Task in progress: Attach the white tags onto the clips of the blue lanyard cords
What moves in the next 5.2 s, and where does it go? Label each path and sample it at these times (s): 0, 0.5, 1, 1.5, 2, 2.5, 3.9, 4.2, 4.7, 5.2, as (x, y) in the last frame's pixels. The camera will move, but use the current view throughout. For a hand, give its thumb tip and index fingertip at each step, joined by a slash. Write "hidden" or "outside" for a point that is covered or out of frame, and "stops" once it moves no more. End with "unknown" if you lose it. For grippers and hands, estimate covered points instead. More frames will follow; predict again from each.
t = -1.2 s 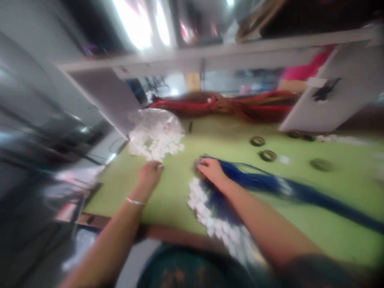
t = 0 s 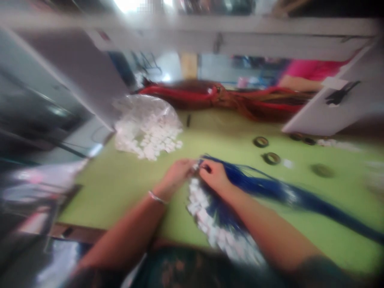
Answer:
small white tag: hidden hidden hidden (179, 144) (197, 158) (196, 163) (200, 164) hidden hidden hidden
small white tag: hidden hidden hidden hidden hidden hidden hidden hidden (190, 158) (200, 164)
left hand: (197, 162)/(195, 169) (197, 163)/(196, 168) (199, 169)/(197, 174) (178, 148)/(182, 147) (194, 160)/(195, 157) (199, 160)/(199, 162) (201, 163)/(201, 167) (189, 162)/(189, 162) (190, 156)/(190, 158) (200, 166)/(201, 164)
right hand: (203, 170)/(201, 172) (201, 169)/(201, 171) (202, 165)/(202, 168) (205, 162)/(201, 159) (206, 163)/(201, 162) (205, 164)/(205, 166) (204, 167)/(205, 170) (203, 164)/(202, 162) (204, 163)/(204, 164) (204, 165)/(204, 166)

